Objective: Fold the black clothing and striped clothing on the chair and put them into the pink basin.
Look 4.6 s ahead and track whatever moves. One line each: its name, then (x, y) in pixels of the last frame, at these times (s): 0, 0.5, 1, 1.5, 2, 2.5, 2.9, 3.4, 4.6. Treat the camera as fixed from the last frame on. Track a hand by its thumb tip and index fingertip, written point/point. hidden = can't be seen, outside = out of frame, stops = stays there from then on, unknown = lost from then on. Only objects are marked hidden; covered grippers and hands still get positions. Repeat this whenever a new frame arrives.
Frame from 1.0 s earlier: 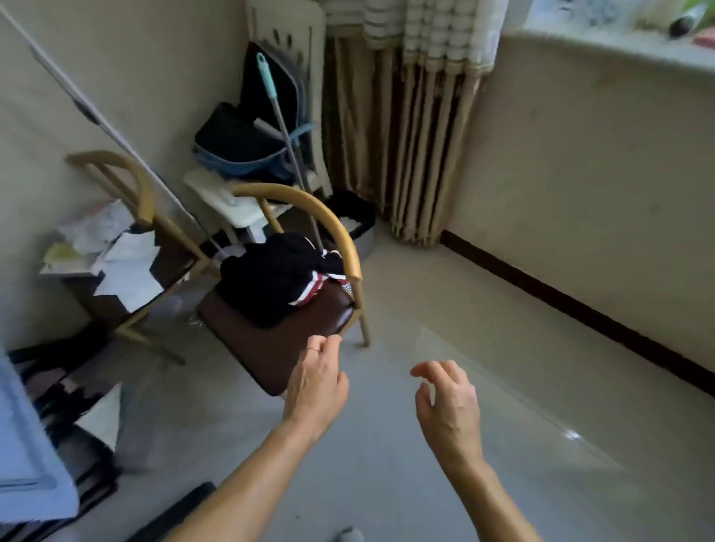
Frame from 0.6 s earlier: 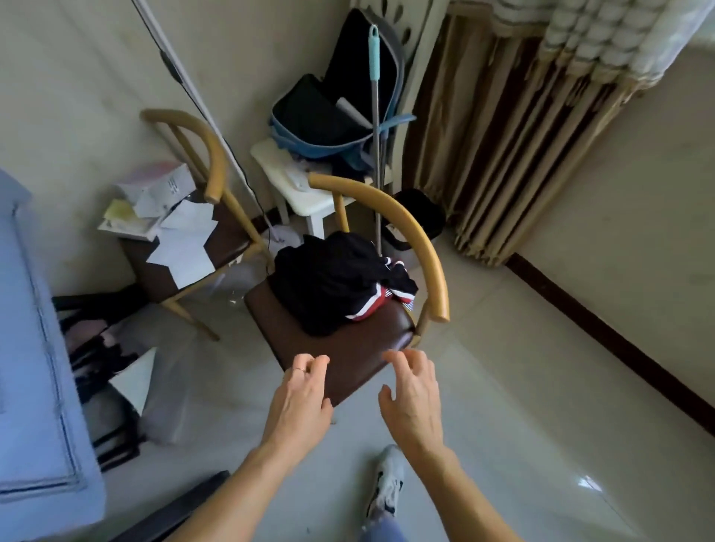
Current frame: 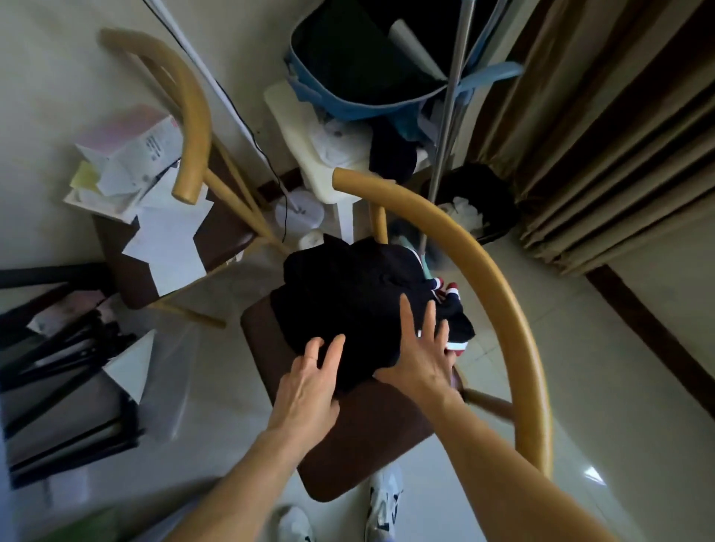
bundle of black and striped clothing: (363, 304) (365, 315) (367, 333) (348, 345) (351, 354) (343, 367) (355, 365) (363, 416) hidden
left hand: (333, 393)/(339, 330) (326, 372)/(333, 297) (320, 385)/(331, 308) (334, 378)/(335, 310) (339, 368)/(349, 368) (328, 320)/(306, 304) (354, 375)/(340, 328) (339, 447)/(358, 360) unknown
right hand: (378, 372)/(407, 294) (388, 337)/(375, 306) (375, 360)/(399, 298) (343, 391)/(343, 357) (364, 389)/(359, 323) (349, 389)/(327, 332) (353, 376)/(343, 321) (358, 432)/(381, 404) unknown

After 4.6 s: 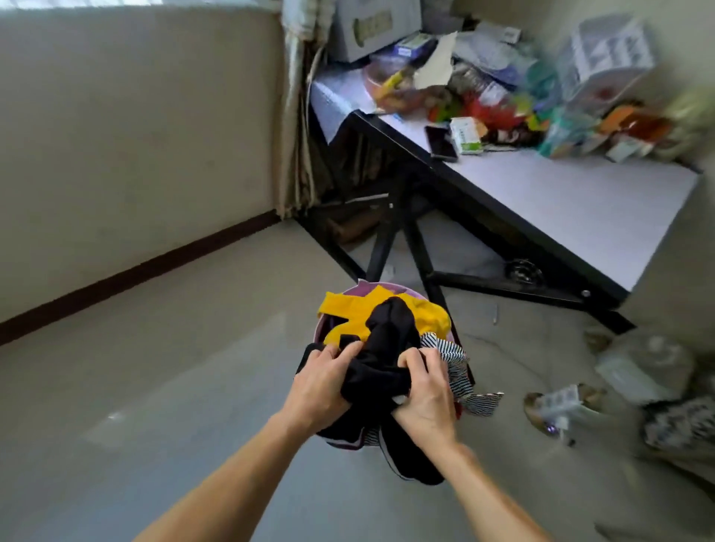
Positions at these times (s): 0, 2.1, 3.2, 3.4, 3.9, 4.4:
bundle of black and striped clothing: (385, 386) (390, 353) (398, 345) (392, 351) (394, 349) (406, 337)
yellow garment: (363, 311) (363, 311) (382, 306) (376, 311) (384, 302) (384, 302)
left hand: (363, 386)/(362, 338) (373, 356)/(358, 324) (379, 361)/(384, 322) (385, 379)/(375, 330) (378, 369)/(375, 324) (394, 347)/(385, 330)
right hand: (397, 392)/(400, 371) (393, 360)/(393, 331) (397, 365)/(395, 330) (394, 370)/(389, 334) (400, 362)/(393, 327) (431, 361)/(424, 337)

